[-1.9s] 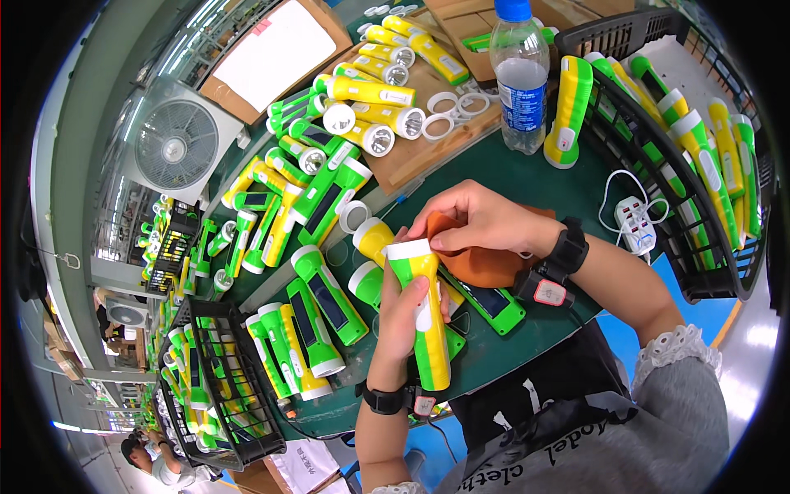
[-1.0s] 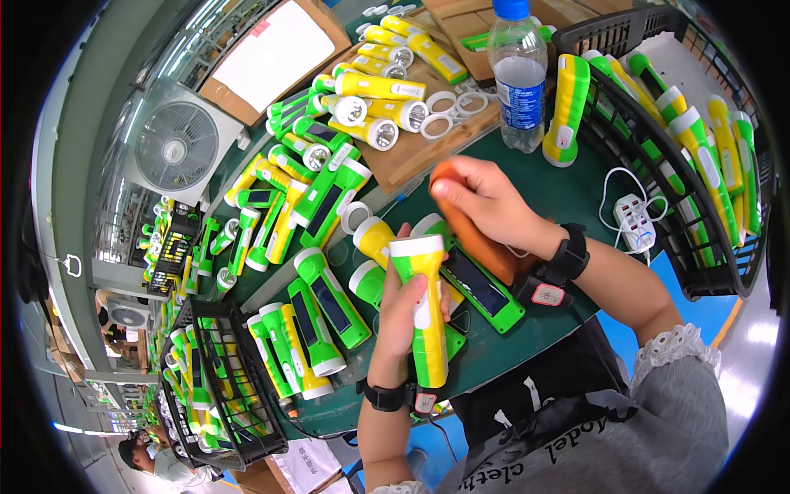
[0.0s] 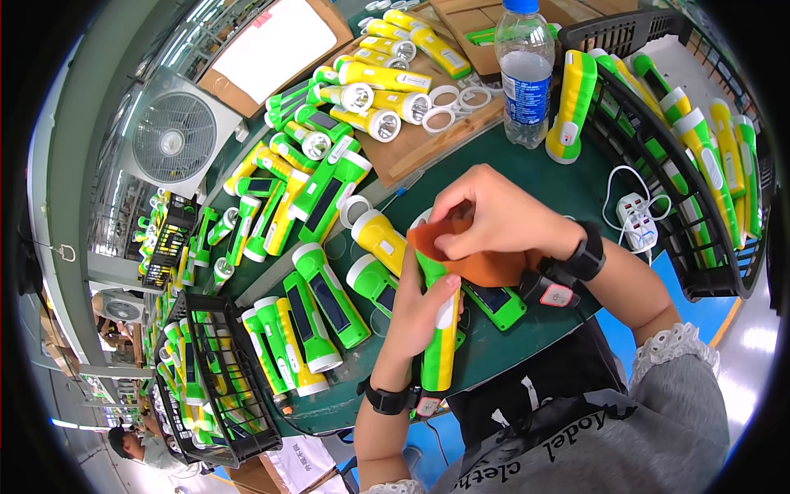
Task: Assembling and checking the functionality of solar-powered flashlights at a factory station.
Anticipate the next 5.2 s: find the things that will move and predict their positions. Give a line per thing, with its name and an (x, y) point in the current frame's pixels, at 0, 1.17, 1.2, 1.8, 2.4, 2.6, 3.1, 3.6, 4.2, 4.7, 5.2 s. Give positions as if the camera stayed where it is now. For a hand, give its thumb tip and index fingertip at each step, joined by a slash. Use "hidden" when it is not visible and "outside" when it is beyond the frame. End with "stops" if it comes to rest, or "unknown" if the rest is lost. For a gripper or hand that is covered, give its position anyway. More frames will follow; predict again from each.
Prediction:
yellow and green flashlight: (441, 315) (437, 314) (437, 314) (436, 312) (434, 312) (435, 312) (438, 313) (438, 314) (431, 314) (425, 320) (426, 308)
left hand: (455, 279)/(423, 231) (454, 279)/(424, 228) (454, 278)/(423, 228) (452, 278)/(424, 226) (451, 277)/(424, 227) (452, 276)/(426, 226) (457, 279)/(426, 229) (459, 279)/(429, 229) (449, 287)/(429, 228) (436, 285)/(421, 236) (434, 282)/(427, 224)
right hand: (448, 250)/(438, 234) (455, 249)/(448, 239) (453, 250)/(448, 238) (453, 252)/(448, 240) (455, 246)/(447, 239) (457, 250)/(451, 238) (454, 246)/(458, 233) (455, 249)/(461, 227) (456, 244)/(445, 242) (442, 258)/(438, 240) (451, 240)/(435, 237)

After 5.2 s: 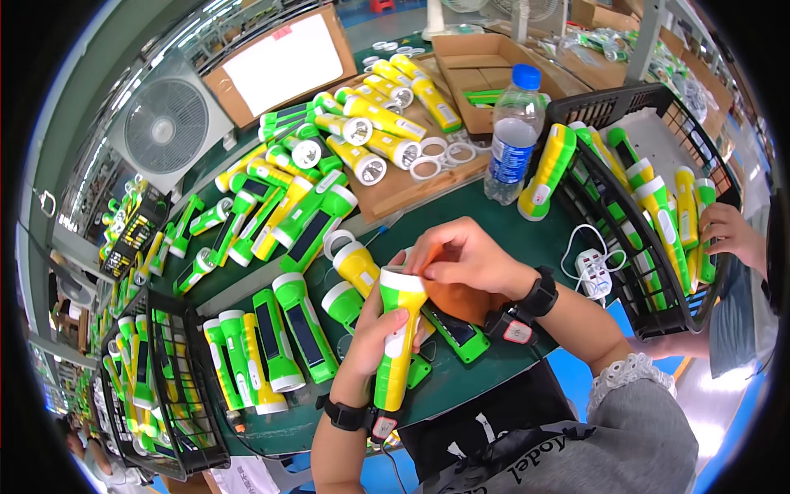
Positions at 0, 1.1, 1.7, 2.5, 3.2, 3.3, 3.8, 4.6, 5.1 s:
yellow and green flashlight: (396, 340) (405, 335) (401, 338) (412, 345) (416, 350) (419, 349) (413, 350) (402, 347) (397, 339)
orange cloth: (459, 294) (452, 296) (451, 300) (453, 306) (456, 303) (471, 300) (467, 302) (466, 246) (466, 246)
left hand: (409, 314)/(403, 263) (416, 300)/(399, 254) (404, 304)/(394, 257) (431, 324)/(407, 268) (440, 329)/(427, 284) (440, 326)/(425, 283) (431, 322)/(425, 282) (405, 320)/(417, 260) (390, 319)/(379, 250)
right hand: (428, 279)/(414, 274) (416, 275)/(414, 260) (416, 293)/(410, 266) (440, 298)/(430, 284) (456, 302)/(446, 289) (457, 298)/(448, 286) (451, 289)/(446, 280) (450, 213)/(451, 170) (430, 378)/(427, 314)

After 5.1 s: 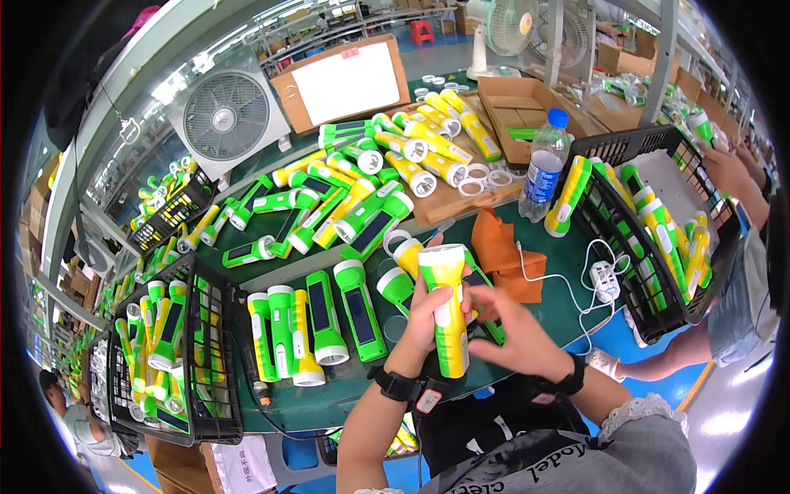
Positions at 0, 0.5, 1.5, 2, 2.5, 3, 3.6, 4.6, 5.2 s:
yellow and green flashlight: (447, 311) (442, 299) (340, 214) hidden hidden hidden hidden hidden hidden
bunch of green and yellow flashlights: hidden hidden (375, 211) (371, 224) (390, 219) (326, 171) (163, 395) (169, 391) (169, 391)
bunch of yellow and green flashlights: hidden hidden hidden hidden hidden hidden hidden (288, 237) (313, 221)
left hand: (448, 288)/(437, 239) (422, 275)/(441, 250) (388, 246)/(367, 212) (388, 226)/(356, 208) (383, 222)/(361, 220) (322, 168)/(315, 174) (172, 398)/(160, 388) (265, 273)/(268, 246) (305, 227)/(325, 229)
right hand: (473, 345)/(476, 287) (453, 368)/(463, 305) (463, 309)/(441, 275) (399, 234)/(400, 224) (404, 220)/(400, 220) (362, 191)/(353, 195) (169, 403)/(174, 389) (341, 240)/(322, 228) (363, 197)/(368, 194)

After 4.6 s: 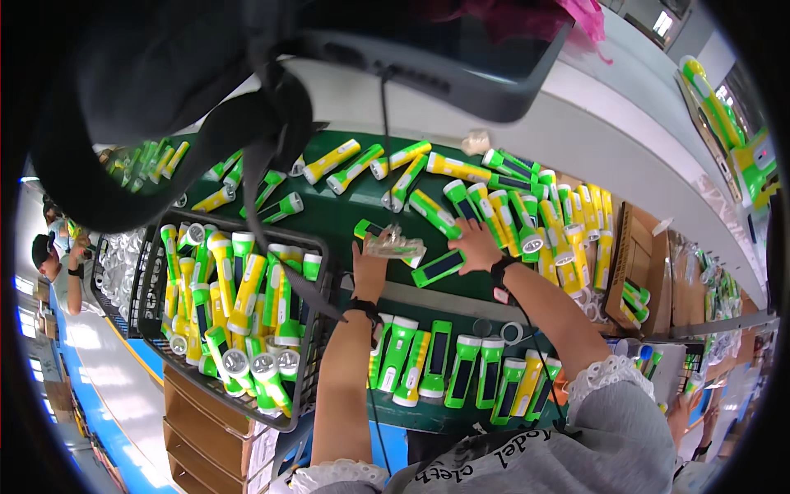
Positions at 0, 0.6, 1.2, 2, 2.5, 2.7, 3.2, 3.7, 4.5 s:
bunch of yellow and green flashlights: (413, 235) (441, 229) (466, 225) (186, 291) (187, 280) (181, 294) (178, 264) (193, 252) hidden
left hand: (376, 259)/(392, 237) (438, 241)/(449, 246) (461, 223)/(467, 225) (187, 305)/(191, 302) (220, 317)/(190, 283) (205, 311)/(171, 281) (188, 291)/(165, 286) (347, 361)/(348, 344) (490, 260)/(480, 242)
right hand: (462, 274)/(451, 251) (492, 232)/(496, 229) (495, 232)/(486, 228) (189, 296)/(191, 288) (230, 331)/(219, 326) (303, 312)/(292, 302) (528, 309)/(531, 296) (510, 229)/(534, 220) (560, 264)/(563, 258)

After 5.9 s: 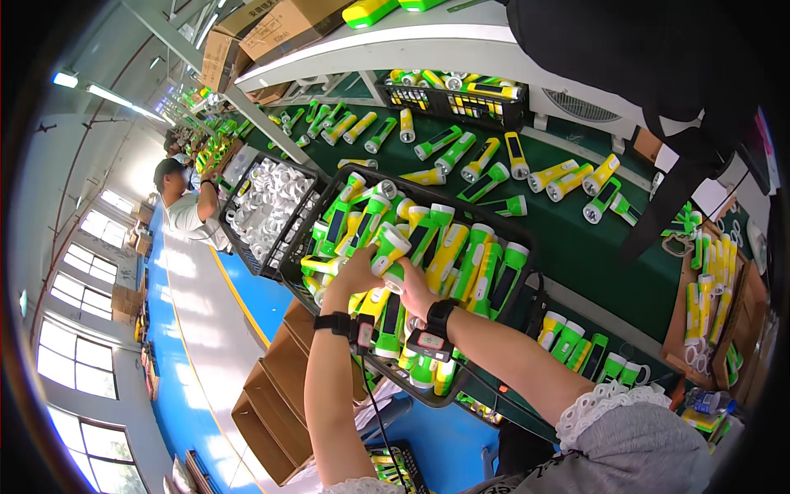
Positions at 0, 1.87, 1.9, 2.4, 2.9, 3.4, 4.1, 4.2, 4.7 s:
bunch of yellow and green flashlights: hidden (638, 339) (628, 335) (614, 313) (616, 281) (364, 258) (381, 238) (424, 220) hidden
pair of green solar flashlights: hidden hidden hidden hidden hidden (696, 268) (692, 283) (697, 287) (668, 314)
left hand: (388, 280)/(377, 237) (613, 352)/(618, 328) (596, 345)/(609, 319) (608, 311)/(603, 302) (598, 303)/(594, 274) (386, 310)/(383, 294) (423, 278)/(414, 246) (487, 270)/(479, 246) (675, 323)/(667, 306)
right hand: (404, 251)/(396, 250) (670, 368)/(652, 342) (683, 349)/(664, 325) (602, 328)/(603, 302) (648, 275)/(644, 254) (689, 262)/(708, 257) (687, 298)/(702, 276) (686, 301)/(703, 281) (672, 328)/(674, 313)

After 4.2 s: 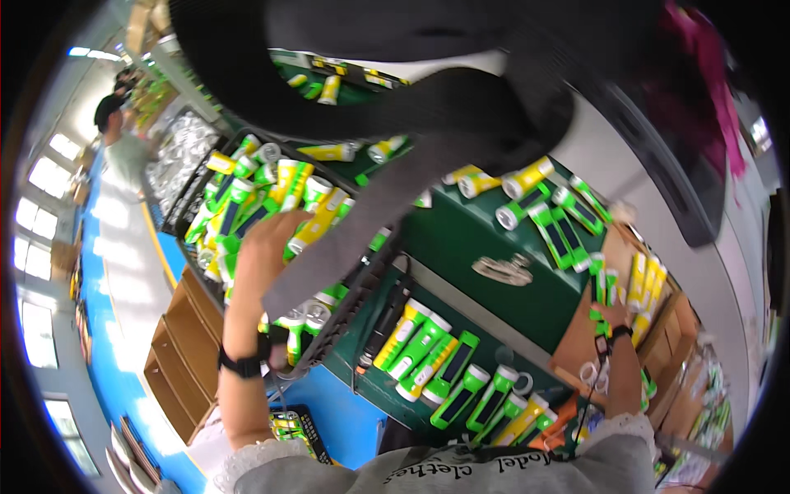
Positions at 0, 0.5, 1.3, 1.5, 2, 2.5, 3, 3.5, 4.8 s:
pair of green solar flashlights: (605, 294) (555, 324) (310, 241) (285, 206) hidden hidden hidden hidden hidden
pair of yellow and green flashlights: (644, 282) (644, 282) hidden hidden hidden (608, 292) (575, 312) (376, 319) (315, 239)
left hand: (310, 261)/(304, 236) (560, 336)/(554, 314) (312, 260)/(303, 212) (296, 255)/(293, 194) (322, 255)/(294, 213) (416, 279)/(410, 244) (574, 322)/(560, 325) (378, 365)/(367, 318) (346, 366)/(342, 362)
right hand: (590, 307)/(614, 288) (558, 339)/(563, 322) (331, 276)/(322, 264) (559, 253)/(559, 251) (272, 348)/(282, 335) (593, 285)/(607, 266) (574, 321)/(575, 312) (389, 349)/(382, 311) (542, 283)/(565, 269)

